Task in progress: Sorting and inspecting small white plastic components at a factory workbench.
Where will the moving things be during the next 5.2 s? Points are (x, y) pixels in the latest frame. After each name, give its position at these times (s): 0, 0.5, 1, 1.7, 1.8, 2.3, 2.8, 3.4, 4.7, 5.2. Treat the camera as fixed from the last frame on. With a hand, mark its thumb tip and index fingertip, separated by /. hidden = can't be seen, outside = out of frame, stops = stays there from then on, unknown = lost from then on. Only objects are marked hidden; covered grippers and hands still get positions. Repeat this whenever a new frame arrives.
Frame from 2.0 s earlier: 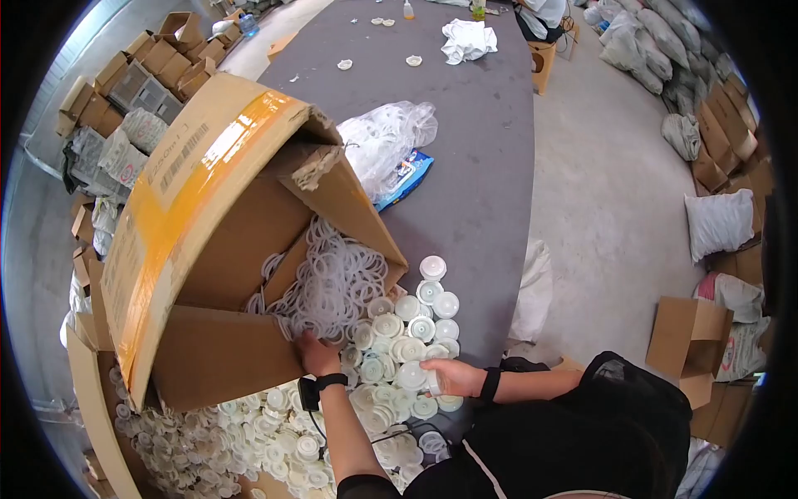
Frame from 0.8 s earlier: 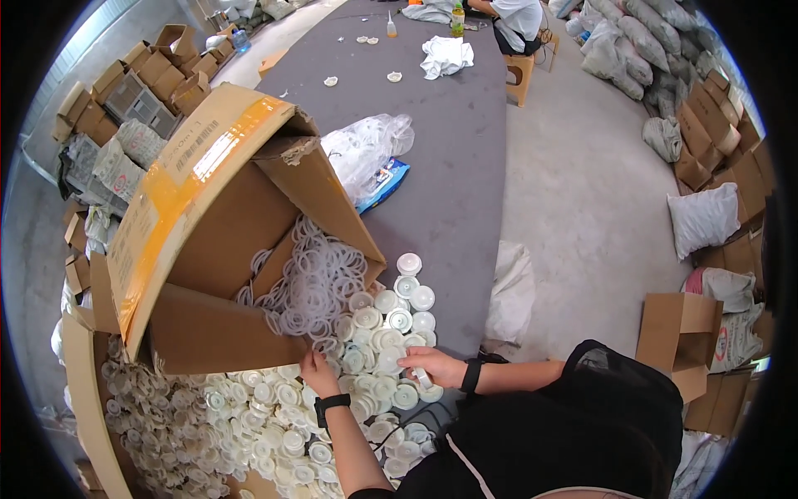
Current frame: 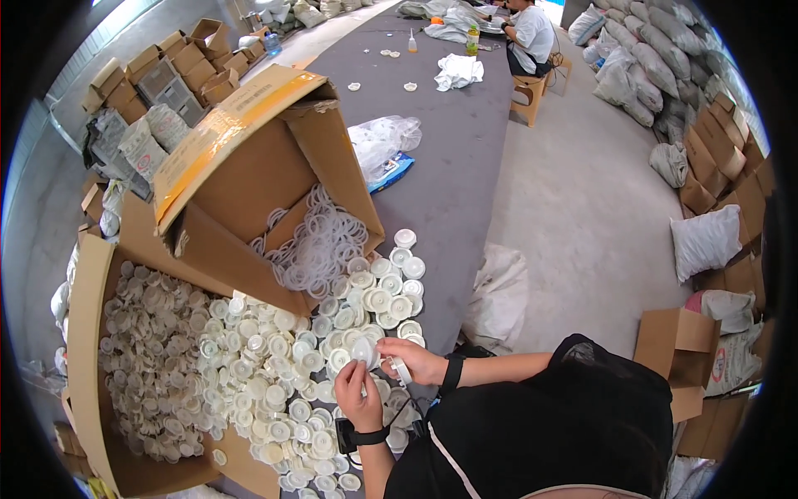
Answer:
white plastic lid: (365, 352) (346, 388) (343, 390) (338, 399) (340, 400) (364, 427) hidden hidden hidden hidden
translucent plastic ring: (362, 353) (345, 390) (343, 391) (338, 399) (340, 400) (364, 427) hidden hidden hidden hidden
white plastic lid: hidden hidden hidden hidden hidden hidden (350, 384) (412, 341) (371, 373) (354, 384)
translucent plastic ring: hidden hidden hidden hidden hidden hidden hidden hidden (370, 375) (354, 384)
left hand: (366, 375)/(362, 364) (357, 407)/(347, 402) (345, 407)/(334, 395) (345, 414)/(336, 405) (342, 418)/(337, 406) (336, 417)/(347, 416) (333, 374)/(339, 377) (320, 294)/(306, 286) (367, 391)/(364, 384) (363, 403)/(355, 399)
right hand: (378, 347)/(380, 351) (358, 389)/(355, 387) (356, 395)/(352, 391) (355, 403)/(346, 400) (359, 402)/(351, 401) (362, 408)/(367, 418) (387, 362)/(379, 369) (412, 324)/(404, 328) (378, 364)/(366, 362) (367, 383)/(351, 373)

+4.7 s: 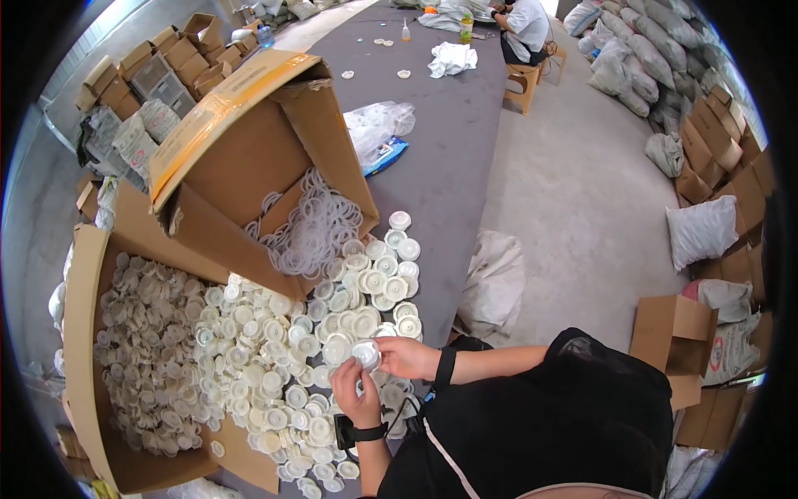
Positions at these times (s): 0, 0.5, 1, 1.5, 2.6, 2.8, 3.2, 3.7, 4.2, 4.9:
white plastic lid: (367, 354) (350, 366) (344, 371) (356, 388) (339, 348) (339, 348) hidden hidden hidden hidden
translucent plastic ring: (365, 357) (350, 367) (344, 370) (356, 387) hidden hidden hidden hidden hidden hidden
white plastic lid: hidden hidden hidden hidden hidden (332, 379) (344, 353) (399, 295) (381, 296) (359, 330)
translucent plastic ring: hidden hidden hidden hidden hidden hidden hidden hidden (312, 283) (356, 334)
left hand: (363, 373)/(359, 366) (359, 386)/(351, 382) (344, 388)/(331, 381) (337, 390)/(343, 391) (324, 378)/(310, 371) (332, 380)/(320, 375) (336, 357)/(329, 351) (316, 277)/(298, 269) (311, 296)/(307, 292) (345, 352)/(348, 350)
right hand: (373, 345)/(361, 344) (363, 365)/(347, 355) (357, 368)/(342, 357) (362, 369)/(354, 369) (373, 333)/(368, 335) (371, 334)/(364, 340) (357, 345)/(350, 344) (405, 289)/(397, 291) (392, 290)/(385, 291) (377, 329)/(368, 328)

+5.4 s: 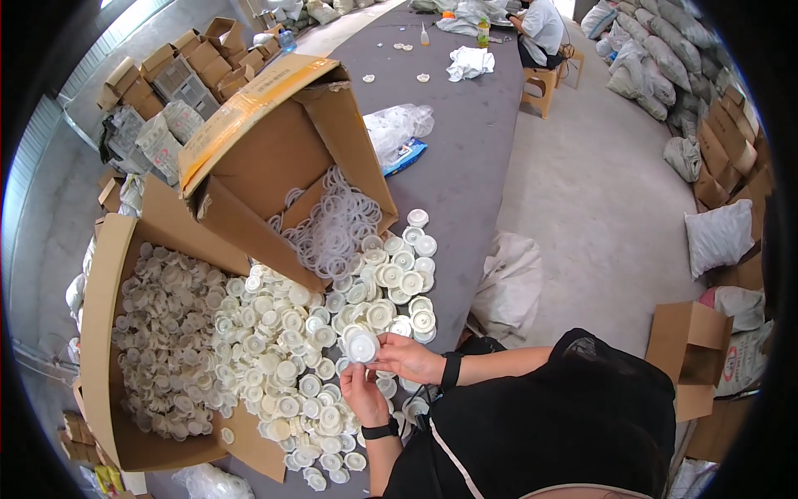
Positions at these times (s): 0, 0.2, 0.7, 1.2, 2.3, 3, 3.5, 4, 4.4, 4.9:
white plastic lid: (362, 346) (361, 352) (380, 375) (353, 335) hidden hidden hidden hidden hidden hidden
translucent plastic ring: (362, 347) (361, 352) (380, 375) hidden hidden hidden hidden hidden hidden hidden
white plastic lid: hidden hidden hidden hidden (395, 274) (392, 292) (390, 304) (360, 328) (363, 332) (376, 343)
translucent plastic ring: hidden hidden hidden hidden hidden (328, 301) (328, 331) (359, 330) (363, 332) (376, 343)
left hand: (355, 367)/(354, 369) (353, 372)/(351, 373) (356, 363)/(364, 367) (315, 344)/(304, 343) (342, 271)/(335, 268) (324, 309)/(319, 310) (328, 339)/(325, 338) (353, 347)/(354, 351) (354, 348)/(353, 351) (357, 350)/(360, 348)
right hand: (378, 352)/(369, 345) (379, 354)/(371, 351) (378, 352)/(374, 363) (376, 338)/(374, 342) (412, 278)/(411, 280) (408, 325)/(404, 310) (396, 306)/(395, 305) (379, 326)/(366, 324) (379, 330)/(372, 328) (385, 327)/(373, 335)

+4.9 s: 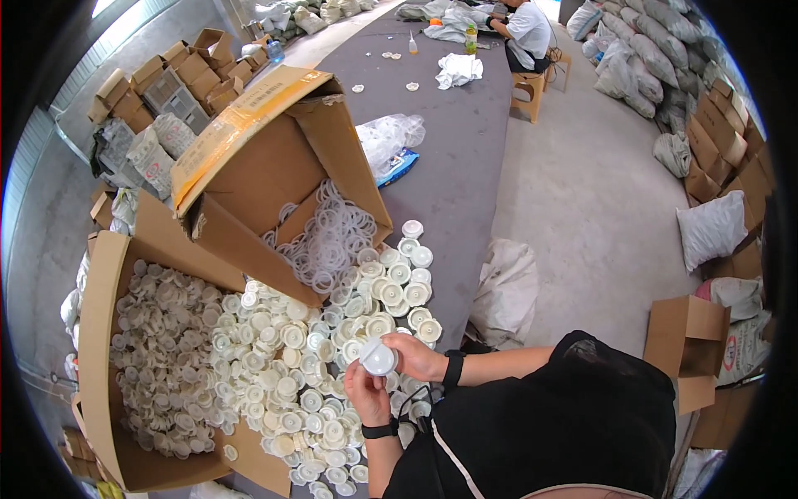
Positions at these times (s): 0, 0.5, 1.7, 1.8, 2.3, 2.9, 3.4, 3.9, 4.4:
white plastic lid: (378, 357) (386, 376) hidden hidden hidden hidden hidden hidden hidden
translucent plastic ring: (378, 357) (386, 376) hidden hidden hidden hidden hidden hidden hidden
white plastic lid: hidden hidden (404, 307) (404, 302) (382, 301) (377, 335) (367, 345) (357, 358) (355, 357)
translucent plastic ring: hidden hidden hidden hidden (331, 303) (345, 340) (342, 364) (340, 364) (354, 359)
left hand: (359, 364)/(362, 363) (361, 366)/(367, 376) (337, 291)/(331, 292) (336, 291)/(330, 292) (336, 316)/(331, 314) (344, 352)/(339, 351) (341, 376)/(342, 371) (343, 377)/(336, 372) (362, 378)/(354, 368)
right hand: (386, 341)/(375, 349) (376, 358)/(374, 371) (412, 297)/(407, 303) (413, 291)/(408, 298) (395, 297)/(395, 301) (389, 332)/(388, 335) (380, 345)/(376, 348) (370, 359)/(367, 362) (371, 360)/(369, 362)

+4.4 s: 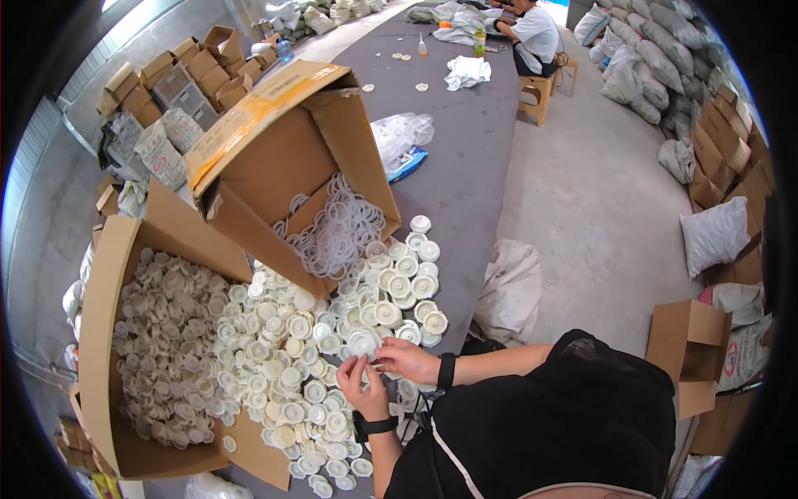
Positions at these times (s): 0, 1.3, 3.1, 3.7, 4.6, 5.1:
white plastic lid: (362, 346) (370, 363) hidden hidden hidden hidden
translucent plastic ring: (360, 348) (370, 363) hidden hidden hidden hidden
white plastic lid: hidden hidden (409, 301) (405, 291) (367, 338) (367, 350)
translucent plastic ring: hidden hidden hidden (353, 282) (367, 339) (367, 350)
left hand: (368, 367)/(361, 357) (353, 369)/(354, 365) (363, 289)/(357, 286) (352, 296)/(349, 295) (369, 356)/(357, 349) (351, 363)/(358, 359)
right hand: (378, 349)/(376, 351) (380, 350)/(375, 359) (414, 303)/(412, 306) (412, 293)/(410, 297) (382, 342)/(380, 343) (382, 344)/(383, 352)

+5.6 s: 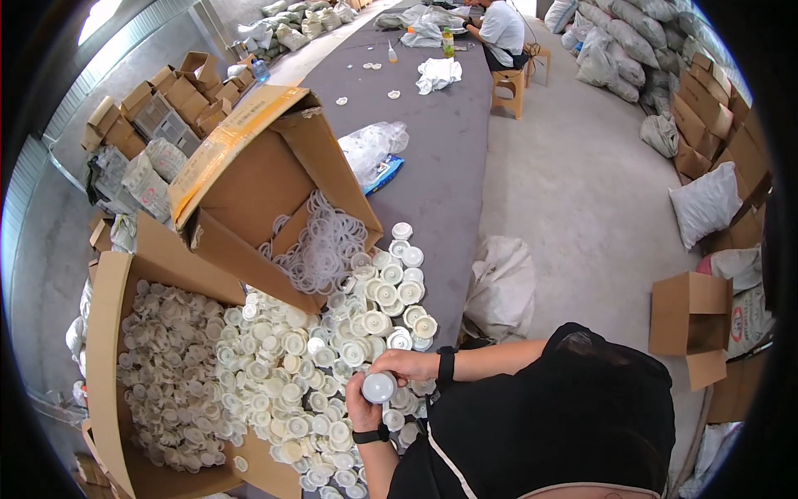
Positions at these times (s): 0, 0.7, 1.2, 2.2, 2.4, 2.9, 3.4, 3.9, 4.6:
white plastic lid: hidden hidden hidden (397, 317) (385, 318) (371, 339) (355, 353) (353, 362) (352, 360)
translucent plastic ring: hidden hidden hidden (338, 303) (343, 312) (368, 341) (354, 355) (352, 364) (352, 361)
left hand: (354, 376)/(361, 375) (305, 411)/(292, 413) (301, 429)/(295, 430) (344, 319)/(341, 316) (344, 327)/(341, 323) (369, 359)/(366, 352) (353, 368)/(349, 370) (351, 377)/(352, 385) (347, 377)/(347, 382)
right hand: (371, 365)/(379, 378) (380, 371)/(380, 378) (371, 374)/(370, 381) (405, 313)/(401, 317) (395, 317)/(392, 320) (382, 340)/(379, 341) (369, 359)/(364, 357) (365, 365)/(360, 365) (368, 369)/(362, 366)

